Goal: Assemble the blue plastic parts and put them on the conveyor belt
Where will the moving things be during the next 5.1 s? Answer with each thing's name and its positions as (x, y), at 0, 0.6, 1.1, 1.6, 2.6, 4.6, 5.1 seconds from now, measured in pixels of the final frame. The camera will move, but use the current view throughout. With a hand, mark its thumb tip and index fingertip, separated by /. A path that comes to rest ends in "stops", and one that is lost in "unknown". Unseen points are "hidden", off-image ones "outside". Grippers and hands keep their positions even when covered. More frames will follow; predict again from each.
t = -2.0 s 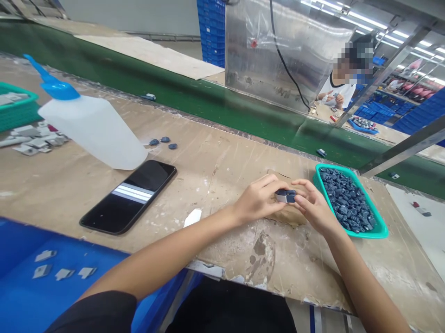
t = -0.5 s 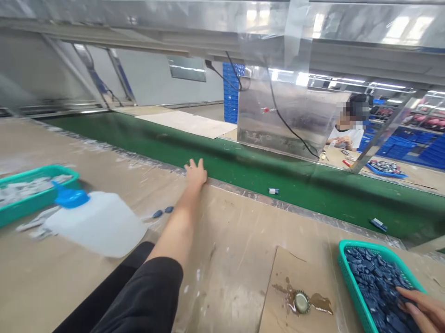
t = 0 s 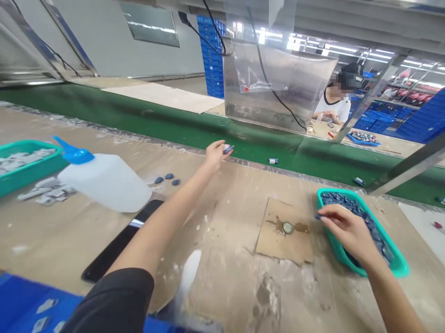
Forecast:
blue and white plastic assembly: (227, 149) (272, 204) (272, 202) (285, 219) (283, 195) (283, 175) (283, 175)
blue and white plastic assembly: hidden hidden hidden hidden (165, 141) (236, 168) (267, 210)
small dark blue plastic cap: (318, 216) (290, 226) (293, 222) (297, 219) (286, 197) hidden hidden
left hand: (226, 145)/(230, 143) (273, 204)/(271, 197) (277, 208)/(278, 205) (290, 227)/(289, 220) (279, 201)/(276, 192) (238, 161)/(241, 160) (274, 209)/(274, 205)
right hand: (323, 216)/(321, 214) (294, 228)/(292, 225) (296, 224)/(296, 221) (299, 225)/(310, 212) (326, 220)/(325, 204) unknown

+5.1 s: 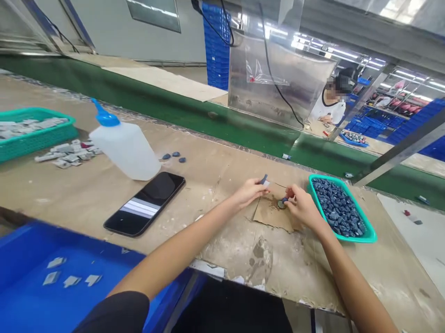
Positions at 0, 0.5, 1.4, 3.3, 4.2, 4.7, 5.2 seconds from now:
blue and white plastic assembly: (264, 181) (270, 186) (284, 196) (341, 171) stops
blue and white plastic assembly: hidden hidden hidden hidden (190, 126) (216, 144) (251, 167)
left hand: (269, 186)/(269, 182) (272, 192)/(274, 185) (282, 200)/(282, 193) (248, 160)/(247, 155) (210, 140)/(207, 130) unknown
right hand: (287, 201)/(286, 195) (285, 200)/(289, 195) (285, 198)/(294, 198) (329, 199)/(323, 191) (340, 195)/(344, 190) (336, 199)/(335, 195) (318, 195)/(316, 190)

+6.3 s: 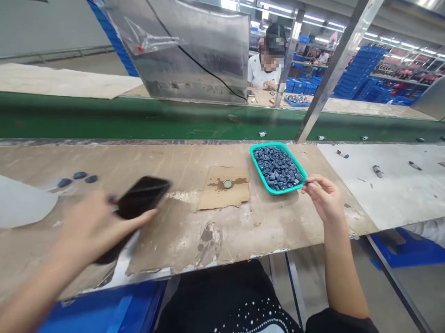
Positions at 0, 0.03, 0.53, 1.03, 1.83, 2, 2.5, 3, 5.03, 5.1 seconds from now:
black smartphone: (133, 211) (162, 201) (319, 177) (318, 168) stops
blue and white plastic assembly: (112, 199) (143, 191) (218, 171) (271, 156) (177, 174) (180, 178) (180, 185) (175, 187) (196, 133) (193, 132)
small dark blue plastic cap: (305, 183) (315, 184) (394, 252) (292, 188) (220, 185) (222, 183) (213, 179) (204, 183) hidden hidden
left hand: (180, 204)/(149, 199) (180, 204)/(149, 199) (345, 189)/(340, 168) (276, 162)/(282, 155) (201, 180)/(201, 169) (203, 184)/(204, 173) (204, 191)/(204, 182) (202, 191)/(202, 184) (200, 147)/(200, 140) (201, 142)/(201, 136)
right hand: (310, 185)/(309, 182) (319, 186)/(318, 183) (398, 255)/(398, 253) (295, 190)/(295, 185) (224, 184)/(222, 182) (226, 183)/(225, 180) (211, 179)/(225, 166) (202, 186)/(217, 174) (266, 164)/(262, 155) (265, 166)/(260, 158)

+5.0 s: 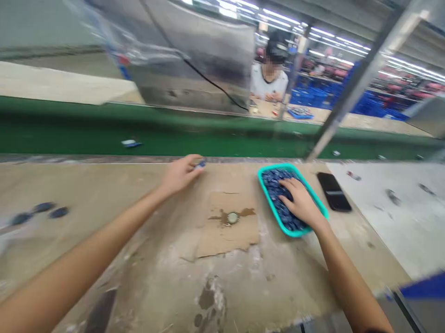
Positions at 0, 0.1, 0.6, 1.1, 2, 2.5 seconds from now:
blue and white plastic assembly: (201, 164) (196, 159) (212, 157) stops
blue and white plastic assembly: (131, 143) (131, 143) (148, 161) (167, 181) (173, 218) (167, 248)
small dark blue plastic cap: hidden hidden hidden (273, 183) (225, 224) (208, 223)
right hand: (280, 194)/(275, 182) (278, 195)/(272, 185) (283, 193)/(276, 192) (271, 187)/(272, 181) (229, 222)/(227, 228) (208, 229)/(221, 218)

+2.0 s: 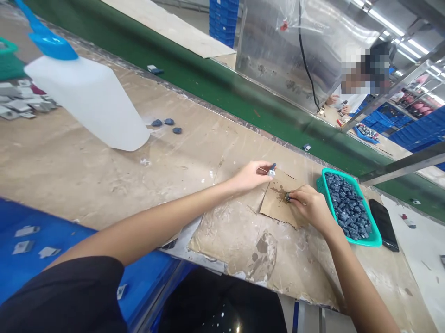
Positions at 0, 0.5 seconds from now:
blue and white plastic assembly: (272, 170) (278, 188)
left hand: (272, 180)/(278, 169) (277, 196)/(283, 188)
right hand: (292, 197)/(288, 201) (291, 192)/(301, 189)

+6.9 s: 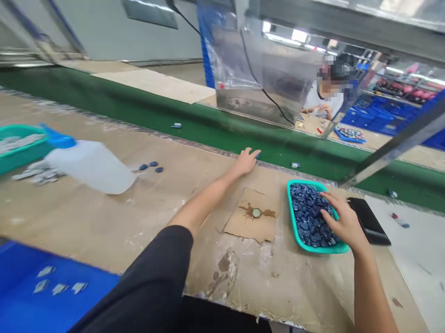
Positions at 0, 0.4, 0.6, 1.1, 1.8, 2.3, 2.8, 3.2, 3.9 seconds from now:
blue and white plastic assembly: (257, 156) (259, 154) (235, 179) (228, 193) (240, 195) (243, 212) (241, 210) (241, 212) (241, 204)
small dark blue plastic cap: hidden hidden hidden (321, 209) (256, 214) (250, 209) (246, 208) hidden hidden
left hand: (254, 161)/(259, 153) (260, 158)/(259, 152) (234, 173)/(237, 175) (233, 198)/(236, 192) (240, 204)/(244, 193) (244, 219)/(248, 211) (245, 219)/(245, 210) (247, 220)/(241, 212) (241, 214)/(239, 205)
right hand: (322, 210)/(317, 197) (322, 218)/(314, 213) (320, 216)/(318, 216) (322, 213)/(324, 207) (260, 215)/(256, 212) (252, 213)/(265, 210) (242, 222)/(246, 207) (243, 220)/(237, 209) (230, 209)/(238, 205)

